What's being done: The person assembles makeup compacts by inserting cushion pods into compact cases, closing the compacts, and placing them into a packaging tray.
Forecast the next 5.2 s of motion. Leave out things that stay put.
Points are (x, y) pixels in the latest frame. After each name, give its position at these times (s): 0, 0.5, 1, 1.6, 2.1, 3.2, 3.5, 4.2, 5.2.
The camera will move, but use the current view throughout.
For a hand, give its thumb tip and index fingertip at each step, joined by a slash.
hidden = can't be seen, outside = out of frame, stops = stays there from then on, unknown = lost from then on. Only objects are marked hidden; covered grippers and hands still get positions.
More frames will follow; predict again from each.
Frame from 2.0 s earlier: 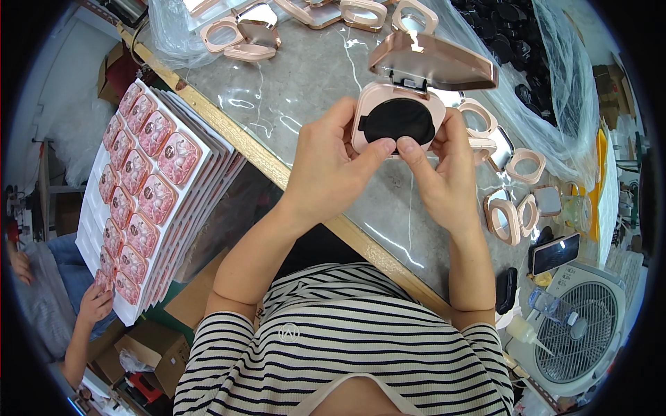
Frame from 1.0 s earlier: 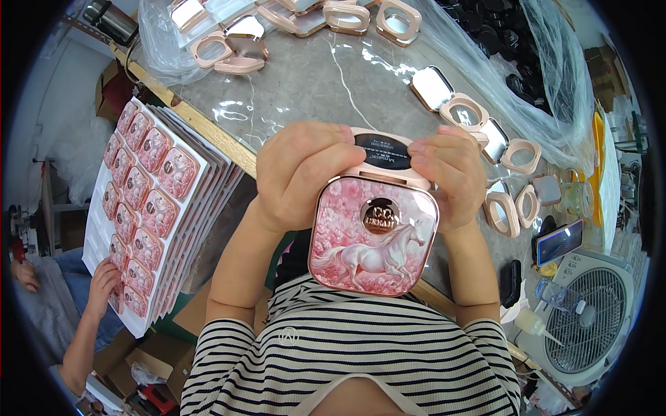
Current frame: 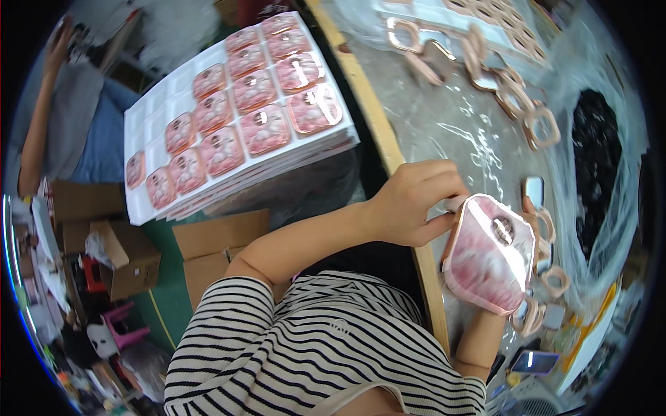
pink square compact case: (489, 250) (374, 152) (195, 49) hidden hidden hidden hidden hidden hidden
pink square compact case: hidden hidden hidden hidden (409, 62) (480, 155) (494, 163) (513, 194) (522, 187)
round black cushion pod: hidden hidden hidden hidden hidden (578, 188) (549, 198) (542, 215) (522, 211)
left hand: (451, 219)/(460, 198) (325, 162)/(356, 147) (195, 55)/(197, 58) (256, 40)/(252, 38) (404, 48)/(394, 63) (474, 180)/(480, 154) (489, 182)/(493, 151) (497, 223)/(510, 186) (505, 223)/(516, 172)
right hand: (489, 223)/(500, 212) (387, 197)/(403, 149) (532, 215)/(543, 183) (588, 207)/(591, 209) (571, 187)/(577, 194) (577, 207)/(586, 191) (548, 223)/(557, 211) (562, 197)/(556, 181) (541, 200)/(541, 190)

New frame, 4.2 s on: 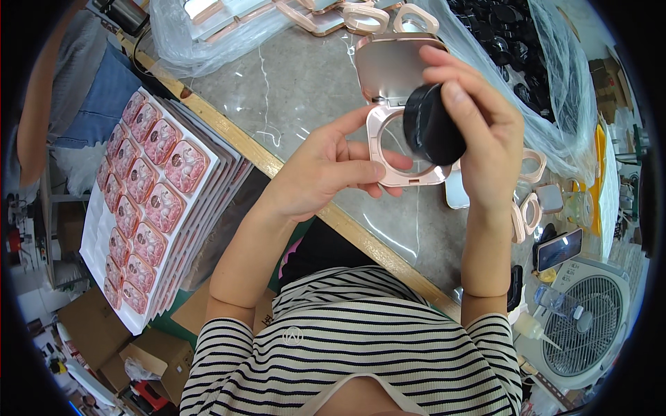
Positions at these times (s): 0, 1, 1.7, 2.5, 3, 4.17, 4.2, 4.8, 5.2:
pink square compact case: (404, 116) (415, 102) (407, 96) (393, 113) (385, 98) (409, 200) (413, 196) (414, 153) (409, 178)
round black cushion pod: (434, 125) (414, 132) (406, 129) (387, 133) (374, 126) (401, 147) (403, 146) (392, 146) (387, 146)
left hand: (385, 168)/(391, 112) (395, 161)/(387, 93) (378, 137)/(379, 86) (363, 134)/(358, 108) (364, 125)/(348, 100) (366, 151)/(373, 123) (368, 153)/(375, 125) (368, 150)/(362, 121) (361, 157)/(365, 125)
right hand: (448, 87)/(427, 74) (433, 105)/(423, 94) (425, 111)/(419, 108) (396, 134)/(403, 112) (391, 131)/(402, 105) (409, 157)/(417, 133) (407, 156)/(415, 132) (400, 147)/(401, 129) (396, 151)/(399, 128)

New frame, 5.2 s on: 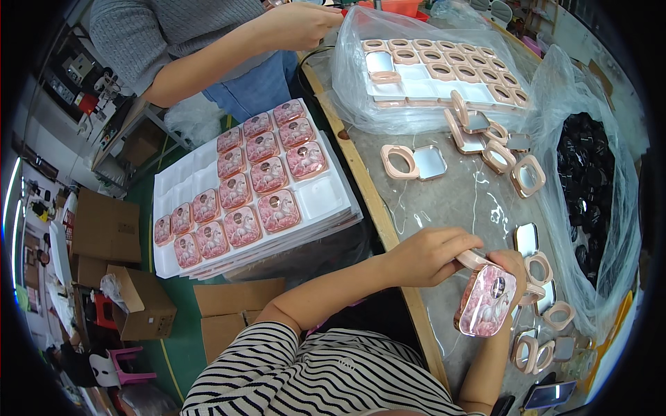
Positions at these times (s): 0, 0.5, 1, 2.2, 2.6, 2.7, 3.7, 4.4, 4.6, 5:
pink square compact case: (485, 291) (496, 258) (503, 252) (432, 253) (372, 213) (338, 192) (317, 195) stops
round black cushion pod: (479, 264) (473, 262) (483, 257) (428, 262) hidden hidden hidden hidden hidden hidden
pink square compact case: (533, 255) (533, 255) (533, 255) (533, 255) (533, 255) (533, 255) (533, 255) (532, 256) (534, 255) (518, 235)
left hand: (461, 264)/(476, 245) (473, 274)/(473, 247) (479, 269)/(477, 241) (404, 230)/(430, 239) (356, 232)/(363, 187) (329, 210)/(328, 169) (402, 245)/(398, 242) (534, 271)/(518, 280) (531, 268)/(525, 274) (508, 250)/(506, 250)
right hand: (482, 269)/(492, 255) (485, 265)/(489, 251) (496, 256)/(503, 242) (438, 280)/(444, 253) (467, 305)/(481, 258) (512, 303)/(529, 260) (588, 245)/(595, 242) (586, 251)/(595, 240) (590, 239)/(597, 233) (618, 208)/(606, 197)

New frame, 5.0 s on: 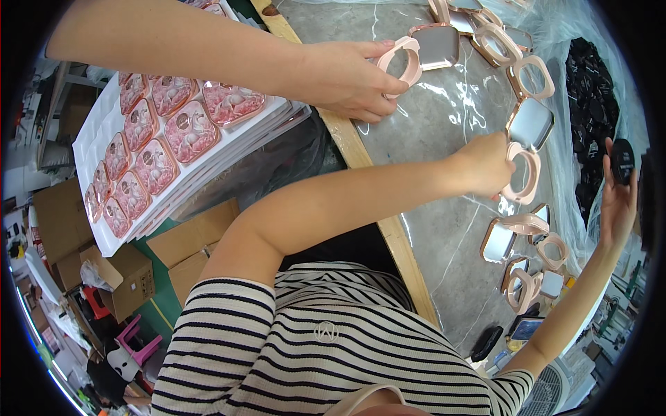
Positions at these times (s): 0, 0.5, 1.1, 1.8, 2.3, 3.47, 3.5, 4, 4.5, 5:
pink square compact case: (524, 152) (490, 147) (512, 123) (510, 153) (465, 167) stops
round black cushion pod: (622, 162) (584, 209) (504, 173) (511, 209) (517, 171) (483, 124) (483, 123) (480, 129) (458, 128) (459, 145)
pink square compact case: (416, 56) (416, 56) (416, 56) (416, 56) (416, 56) (491, 87) (491, 87) (492, 90) (475, 92) (478, 107)
left hand: (511, 167)/(504, 164) (469, 164)/(472, 155) (481, 165)/(484, 117) (480, 176)/(484, 137) (351, 50)/(339, 47) (459, 127)/(453, 94) (458, 125)/(453, 94) (455, 123)/(451, 96) (440, 123)/(432, 101) (447, 126)/(442, 96)
right hand: (632, 171)/(619, 148) (600, 253)/(595, 207) (529, 178)/(537, 169) (513, 195)/(519, 182) (532, 169)/(522, 155) (511, 112)/(515, 111) (511, 113)/(515, 112) (512, 121)/(492, 111) (470, 131)/(480, 130) (473, 145)/(489, 138)

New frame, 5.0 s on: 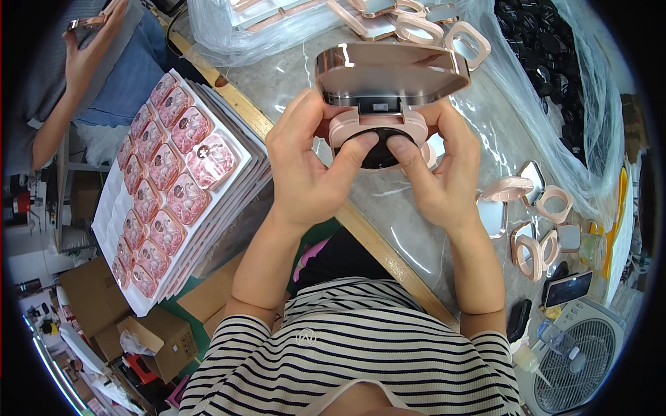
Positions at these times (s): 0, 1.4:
pink square compact case: (385, 106) (170, 53)
left hand: (362, 136)/(347, 113) (132, 81)/(145, 73)
right hand: (391, 142)/(407, 128) (487, 90)/(492, 83)

